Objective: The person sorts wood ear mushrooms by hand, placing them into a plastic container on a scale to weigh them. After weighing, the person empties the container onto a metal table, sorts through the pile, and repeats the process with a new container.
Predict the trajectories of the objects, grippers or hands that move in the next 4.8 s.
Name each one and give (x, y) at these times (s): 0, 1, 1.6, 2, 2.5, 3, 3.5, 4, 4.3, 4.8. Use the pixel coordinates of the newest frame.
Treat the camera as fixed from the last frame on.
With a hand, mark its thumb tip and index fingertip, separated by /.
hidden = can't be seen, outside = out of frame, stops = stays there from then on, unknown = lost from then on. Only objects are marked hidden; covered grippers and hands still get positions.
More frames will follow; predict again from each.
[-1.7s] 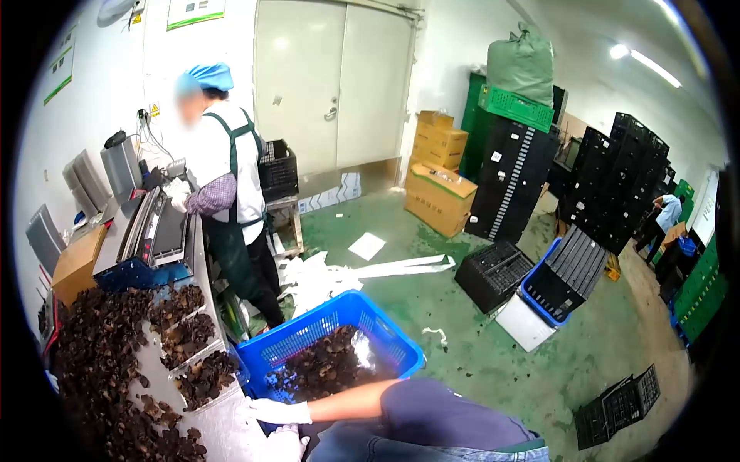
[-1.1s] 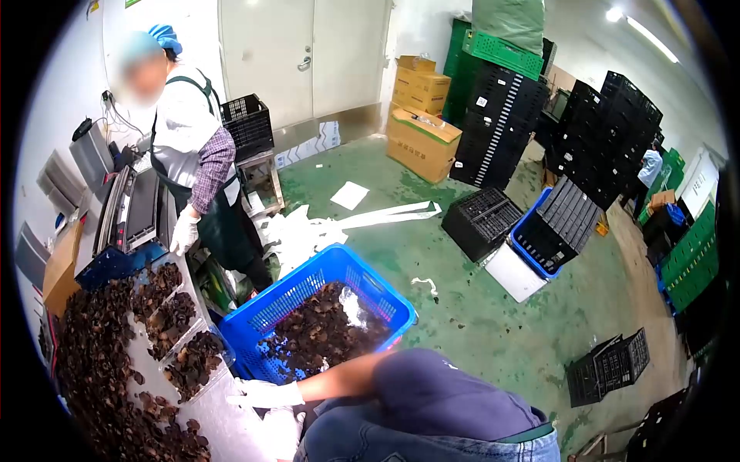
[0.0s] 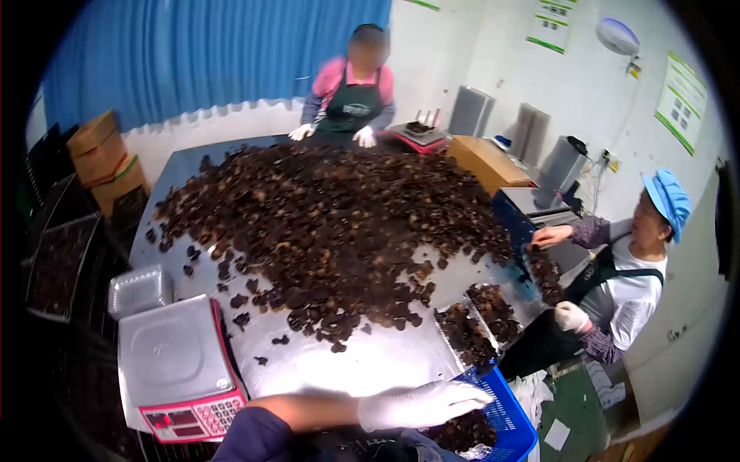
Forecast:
clear plastic container: (140, 290) (140, 290) (140, 290) (141, 291) (142, 292) (140, 291) (162, 345) (164, 351) stops
left hand: (476, 408)/(493, 399) outside/(396, 461) (124, 343)/(124, 336) (137, 299)/(139, 300) (135, 301)/(135, 300) (132, 296)/(133, 292) (157, 370)/(157, 358) (316, 371)/(299, 345) (332, 361)/(323, 339) (326, 358)/(327, 350)
right hand: outside/(598, 456) (335, 396)/(338, 375) (339, 395)/(337, 375) (339, 392)/(333, 382) (341, 396)/(336, 387) (342, 392)/(336, 387) (342, 381)/(332, 369) (341, 365)/(352, 331) (397, 330)/(410, 304) (387, 347)/(392, 340)

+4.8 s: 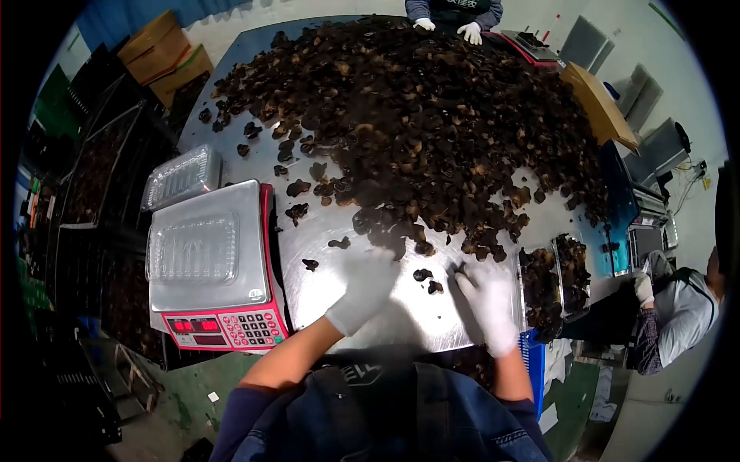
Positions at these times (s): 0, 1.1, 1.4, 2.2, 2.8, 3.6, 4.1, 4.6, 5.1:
left hand: (388, 276)/(391, 266) (364, 263)/(366, 235) (366, 285)/(365, 261) (413, 263)/(408, 242) (362, 275)/(356, 252) (371, 255)/(365, 230) (368, 302)/(362, 284) (367, 276)/(366, 252) (359, 224)/(351, 213)
right hand: (463, 282)/(471, 275) (463, 318)/(471, 301) (429, 279)/(437, 267) (444, 265)/(452, 249) (474, 246)/(479, 237) (487, 323)/(498, 308) (395, 296)/(400, 275) (387, 273)/(382, 265) (408, 216)/(411, 205)

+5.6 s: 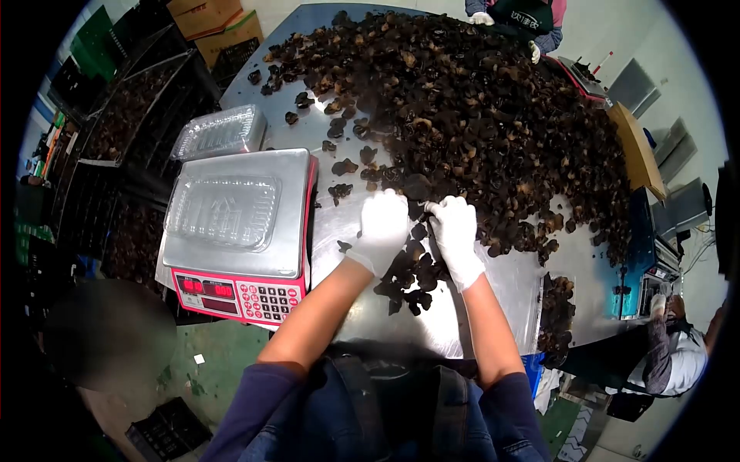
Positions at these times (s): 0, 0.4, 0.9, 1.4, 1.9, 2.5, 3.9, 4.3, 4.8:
handful of wood ear mushrooms: (412, 275) (412, 275) (412, 275) (412, 275) (412, 275) (412, 275) (423, 244) (224, 196) (212, 201)
handful of wood ear mushrooms: hidden hidden hidden hidden hidden hidden hidden (389, 251) (403, 256)
left hand: (400, 214)/(392, 211) (419, 218)/(411, 211) (388, 269)/(391, 260) (430, 213)/(432, 206) (403, 241)/(402, 234) (368, 297)/(365, 268) (400, 249)/(405, 231) (210, 217)/(206, 185) (231, 246)/(211, 189)
right hand: (433, 218)/(430, 211) (498, 324)/(501, 311) (463, 235)/(460, 216) (486, 273)/(478, 260) (463, 222)/(463, 219) (458, 219)/(455, 215) (411, 258)/(413, 232) (219, 220)/(211, 174) (420, 235)/(420, 216)

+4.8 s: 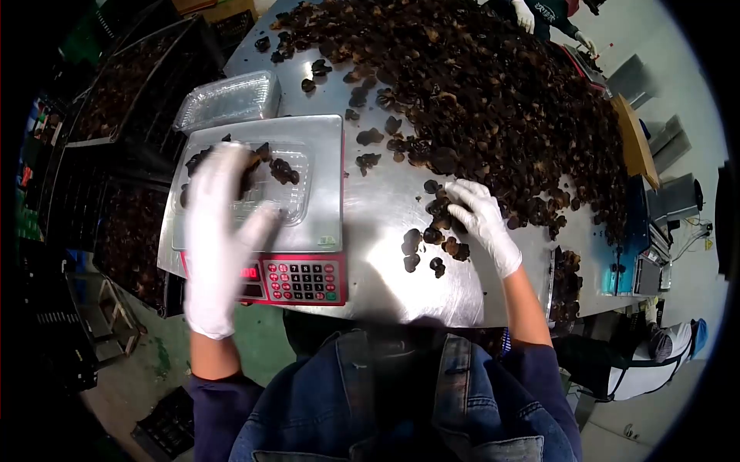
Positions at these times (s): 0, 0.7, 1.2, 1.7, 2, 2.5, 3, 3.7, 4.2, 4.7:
handful of wood ear mushrooms: (439, 226) (456, 231) (458, 223) (266, 175) (274, 175) (274, 175) hidden hidden hidden hidden
left hand: (271, 220)/(250, 155) (435, 252)/(452, 202) (434, 225)/(444, 204) (253, 207)/(235, 163) (258, 212)/(238, 171) (438, 274)/(443, 267) (292, 202)/(281, 161) (476, 285)/(487, 256) (503, 279)/(514, 260) (548, 254)/(556, 228)
right hand: (452, 206)/(451, 188) (454, 258)/(462, 209) (455, 233)/(456, 213) (281, 201)/(269, 153) (457, 213)/(457, 193) (475, 265)/(479, 252) (364, 231)/(382, 194) (555, 339)/(548, 335) (569, 327)/(568, 326) (585, 330)/(583, 331)

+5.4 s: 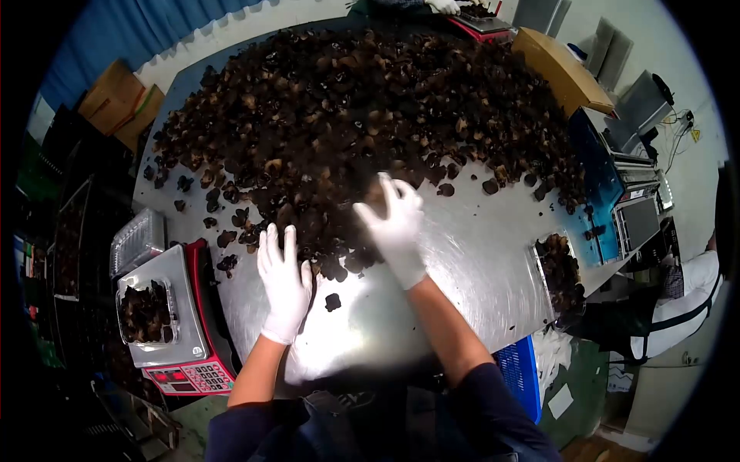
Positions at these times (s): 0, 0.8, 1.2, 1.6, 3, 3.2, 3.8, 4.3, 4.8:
small handful of wood ear mushrooms: hidden hidden hidden hidden (323, 310) (323, 310) (323, 310) (337, 302) (329, 296)
left hand: (303, 265)/(288, 229) (341, 315)/(278, 281) (336, 330)/(291, 288) (316, 357)/(300, 324) (290, 292)/(285, 289) (286, 308)/(282, 304) (304, 336)/(284, 304) (354, 322)/(335, 280) (335, 311)/(333, 293)
right hand: (357, 210)/(384, 179) (373, 266)/(389, 229) (442, 352)/(438, 345) (363, 254)/(367, 239) (392, 311)/(389, 300) (357, 296)/(347, 280) (426, 276)/(426, 273) (392, 289)/(386, 267) (407, 286)/(404, 272)

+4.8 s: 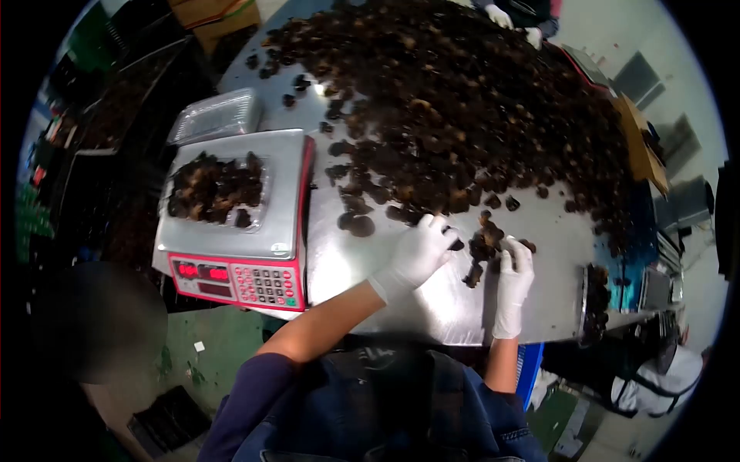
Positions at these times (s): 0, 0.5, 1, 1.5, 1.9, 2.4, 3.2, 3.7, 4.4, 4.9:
clear plastic container: (217, 192) (217, 192) (217, 192) (217, 192) (217, 192) (217, 192) (217, 192) (217, 192) (341, 207) (554, 309)
small handful of wood ear mushrooms: (445, 238) (187, 174) (190, 182) hidden hidden hidden hidden hidden hidden hidden
left hand: (445, 254)/(452, 236) (194, 175)/(189, 153) (187, 194)/(180, 156) (143, 171)/(147, 155) (162, 179)/(167, 163) (180, 199)/(177, 176) (157, 218)/(154, 202) (150, 214)/(147, 198) (282, 200)/(262, 169) (453, 239)/(462, 199)
right hand: (507, 254)/(510, 241) (505, 248)/(506, 236) (377, 223)/(369, 214) (294, 205)/(285, 196) (279, 185)/(279, 147) (228, 200)/(199, 179) (338, 201)/(318, 185) (390, 248)/(378, 207) (427, 201)/(413, 190) (580, 346)/(575, 335)

